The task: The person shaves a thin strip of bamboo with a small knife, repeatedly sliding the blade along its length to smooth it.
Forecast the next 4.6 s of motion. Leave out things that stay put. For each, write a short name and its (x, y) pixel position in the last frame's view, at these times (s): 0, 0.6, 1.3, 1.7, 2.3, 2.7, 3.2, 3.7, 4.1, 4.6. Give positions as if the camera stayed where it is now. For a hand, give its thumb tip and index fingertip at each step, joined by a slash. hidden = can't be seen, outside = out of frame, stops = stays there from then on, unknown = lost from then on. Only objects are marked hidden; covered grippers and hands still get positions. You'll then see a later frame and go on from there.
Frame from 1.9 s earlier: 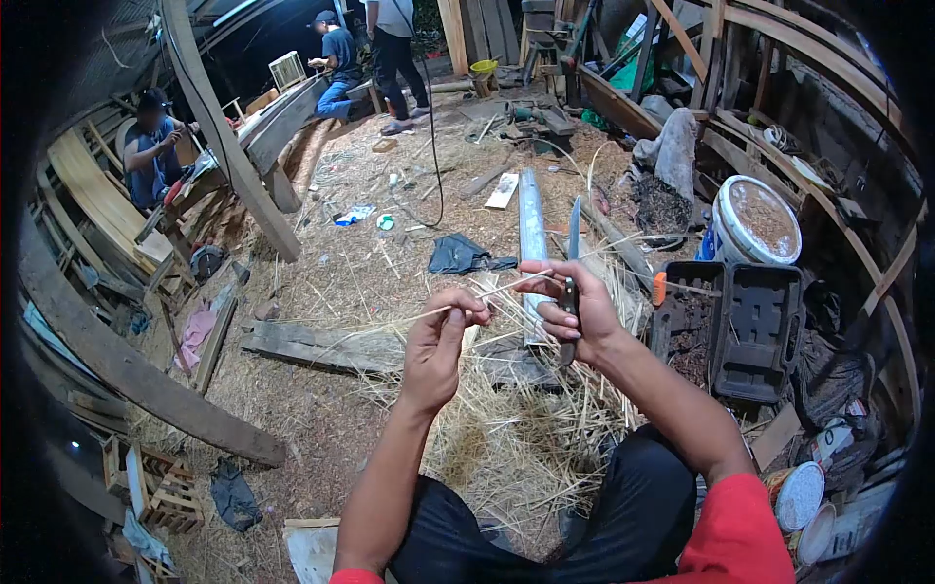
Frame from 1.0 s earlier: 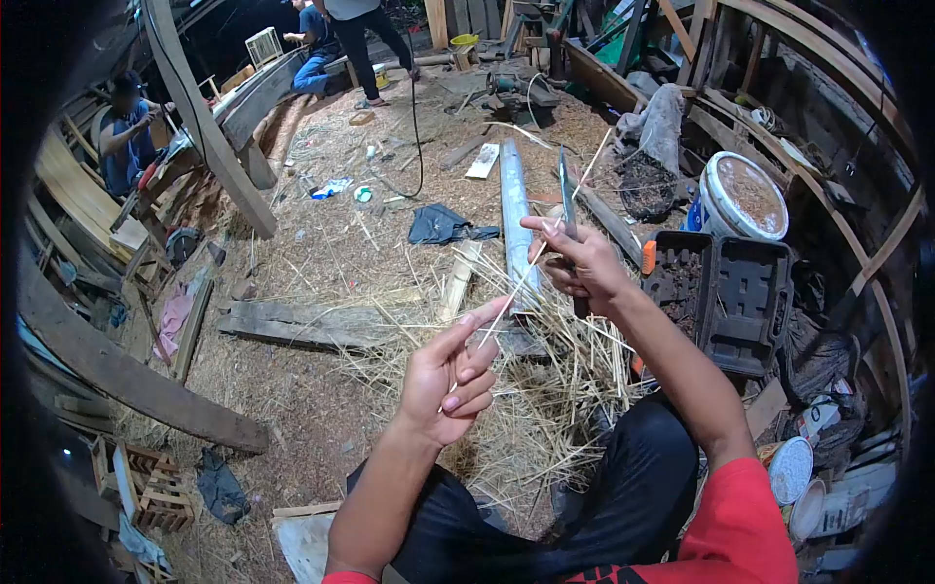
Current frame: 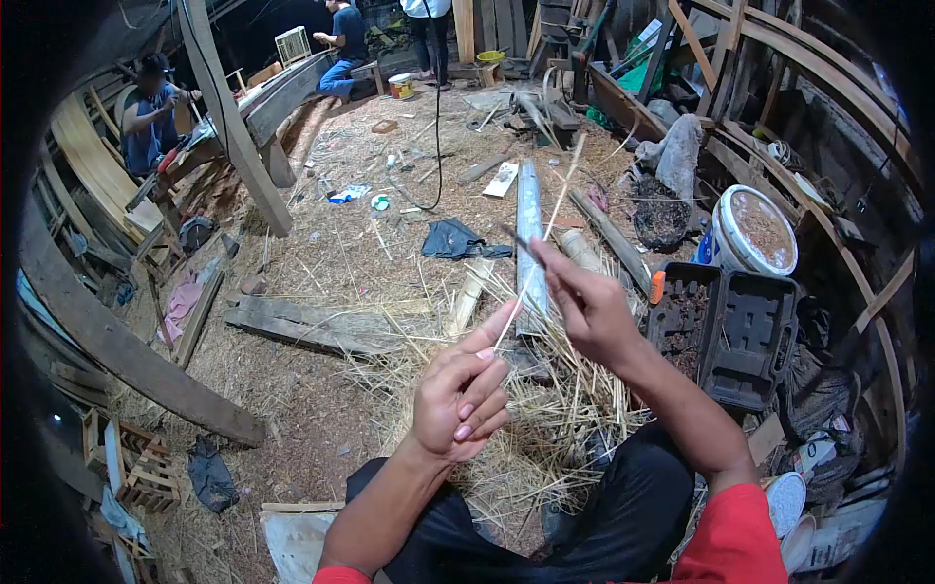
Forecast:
thin bamboo strip: (544, 241) (529, 222) (533, 220) (534, 220) (566, 247) (539, 231) (544, 213) (557, 244) (530, 253) (532, 220)
small knife with dark handle: (545, 263) (486, 336) (492, 341) (531, 267) (609, 234) (496, 336) (490, 339) (575, 254) (579, 262) (489, 332)
left hand: (485, 354)/(512, 304) (465, 341)/(492, 307) (467, 338)/(489, 301) (470, 346)/(497, 300) (476, 365)/(516, 318) (461, 347)/(491, 308) (461, 343)/(473, 329) (480, 363)/(518, 324) (462, 348)/(492, 305) (458, 342)/(491, 298)
right hand: (552, 285)/(536, 238) (510, 355)/(481, 310) (517, 353)/(482, 315) (548, 294)/(527, 253) (609, 230)/(606, 200) (518, 358)/(486, 324) (516, 358)/(479, 322) (576, 256)/(566, 229) (576, 261)/(577, 229) (519, 351)/(481, 317)

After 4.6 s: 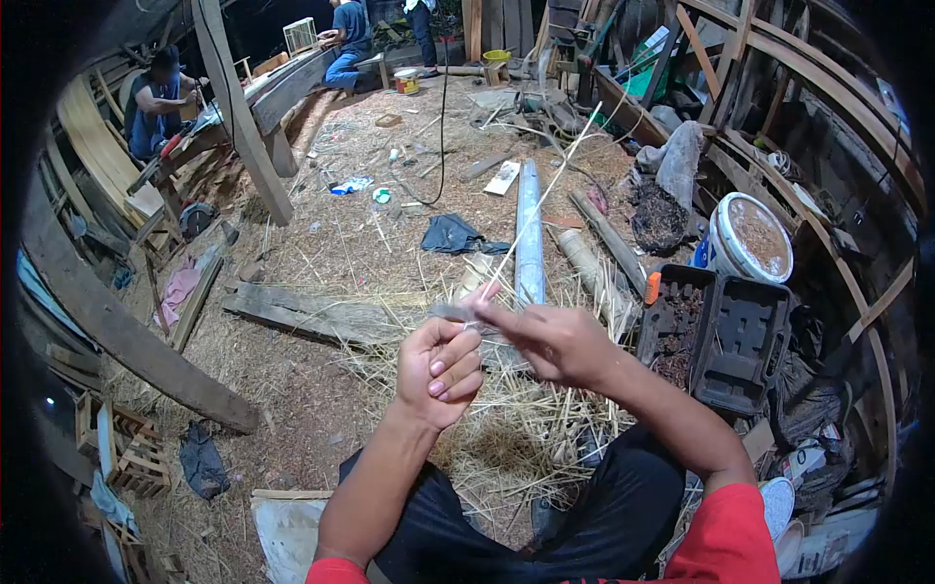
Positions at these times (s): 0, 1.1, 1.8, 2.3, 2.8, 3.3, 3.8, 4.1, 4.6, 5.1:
thin bamboo strip: (535, 213) (546, 231) (549, 238) (525, 260) (516, 260) (522, 275) (505, 270) (519, 277) (542, 295) (557, 283)
small knife with dark handle: (489, 320) (492, 328) (541, 251) (529, 282) (525, 292) (547, 255) (495, 314) (550, 260) (573, 229) (598, 230)
left hand: (459, 327)/(492, 287) (465, 327)/(497, 296) (478, 332)/(510, 301) (486, 330)/(510, 308) (478, 329)/(503, 310) (481, 340)/(508, 310) (471, 333)/(495, 297) (482, 340)/(503, 301) (494, 349)/(529, 318) (490, 352)/(524, 329)
right hand: (517, 339)/(482, 304) (508, 341)/(482, 303) (547, 267)/(540, 243) (530, 282)/(518, 258) (527, 303)/(509, 273) (546, 276)/(535, 247) (513, 325)/(492, 276) (549, 275)/(538, 244) (576, 240)/(572, 225) (592, 237)/(591, 221)

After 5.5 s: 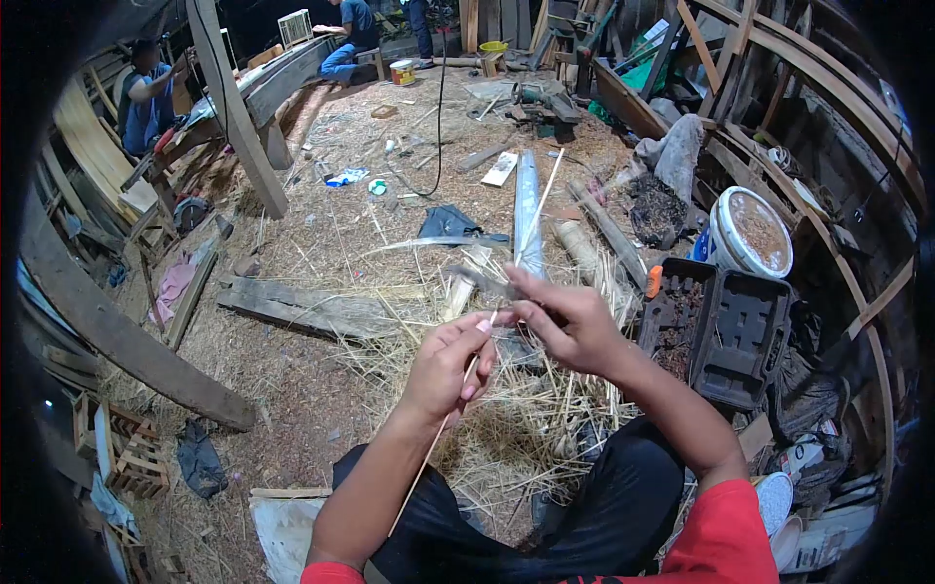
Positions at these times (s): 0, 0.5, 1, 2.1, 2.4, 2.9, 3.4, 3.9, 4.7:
thin bamboo strip: (486, 330) (461, 333) (495, 338) (485, 346) (482, 352) (463, 349) (456, 354) (466, 367) (472, 341)
small knife with dark handle: (510, 293) (497, 316) (531, 270) (507, 306) (507, 307) (614, 270) (493, 308) (494, 298) (511, 291)
left hand: (487, 325)/(508, 313) (465, 314)/(481, 287) (502, 333)/(513, 302) (496, 321)/(513, 330) (497, 321)/(514, 330) (471, 312)/(486, 295) (463, 317)/(477, 291) (477, 334)/(486, 305) (472, 321)/(483, 293)
right hand: (525, 309)/(510, 270) (508, 330)/(497, 309) (542, 286)/(539, 279) (520, 322)/(499, 291) (525, 311)/(506, 288) (605, 250)/(597, 242) (512, 328)/(484, 281) (523, 324)/(483, 290) (525, 322)/(501, 278)

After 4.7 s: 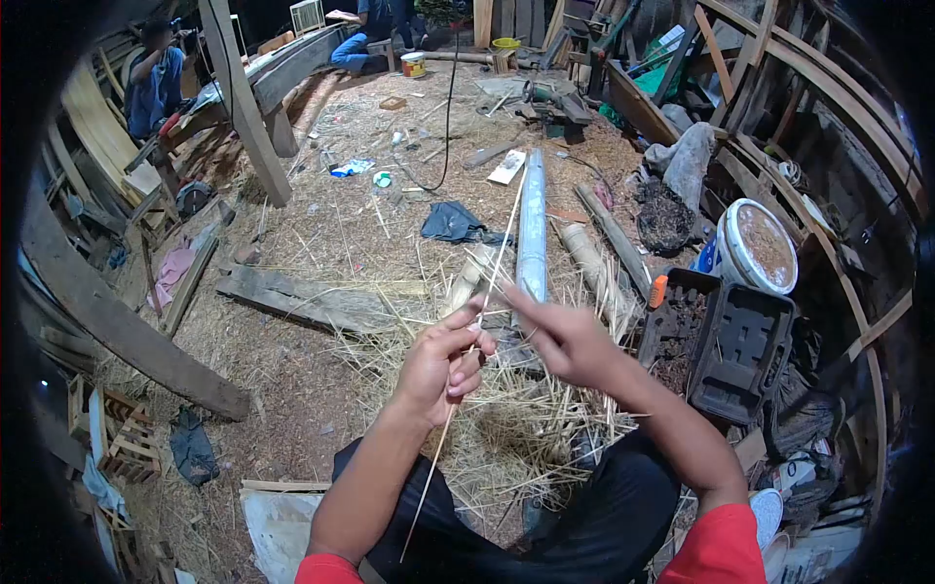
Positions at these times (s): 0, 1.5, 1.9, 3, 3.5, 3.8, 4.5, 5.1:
thin bamboo strip: (472, 347) (476, 375) (485, 387) (483, 377) (469, 329) (458, 326) (535, 276) (513, 277)
small knife with dark handle: (514, 299) (529, 320) (611, 238) (619, 233) (605, 274) (531, 317) (580, 268) (610, 260)
left hand: (473, 328)/(485, 299) (489, 351)/(506, 315) (501, 366)/(521, 330) (497, 365)/(517, 330) (472, 305)/(489, 295) (422, 290)/(432, 274) (460, 321)/(489, 299) (457, 336)/(491, 313)
right hand: (527, 331)/(505, 285) (545, 339)/(509, 298) (608, 260)/(609, 220) (623, 226)/(623, 194) (588, 253)/(585, 262) (499, 327)/(502, 321) (556, 257)/(547, 276) (606, 235)/(584, 238)

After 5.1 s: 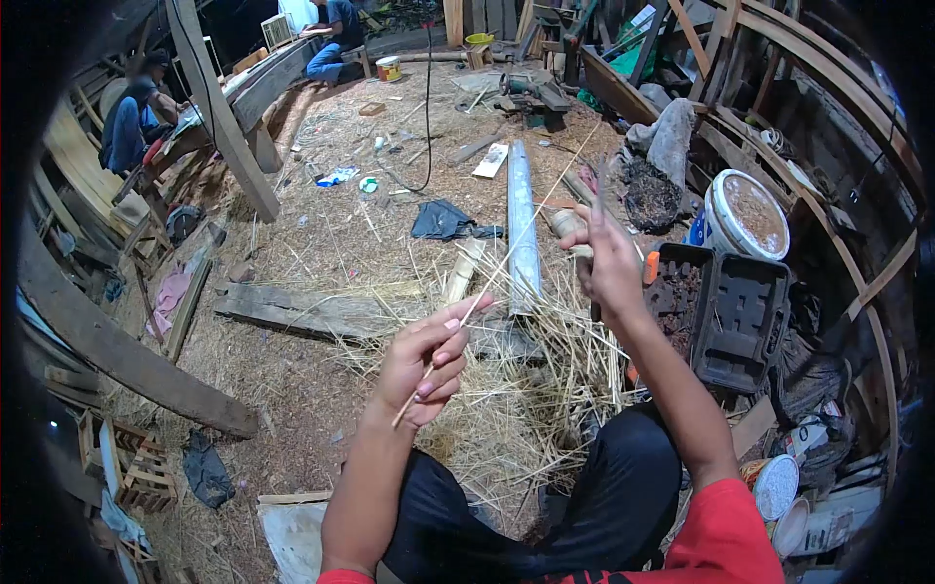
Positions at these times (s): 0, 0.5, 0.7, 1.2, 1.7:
thin bamboo strip: (503, 263) (475, 252) (483, 274) (489, 264) (492, 275)
small knife with dark handle: (598, 238) (467, 311) (515, 266) (471, 322) (578, 241)
left hand: (453, 326)/(485, 301) (433, 324)/(458, 286) (447, 336)/(477, 294) (447, 328)/(469, 292) (461, 334)/(485, 300)
right hand: (591, 214)/(570, 220) (494, 340)/(456, 294) (526, 290)/(498, 242) (500, 339)/(461, 304) (570, 246)/(563, 207)

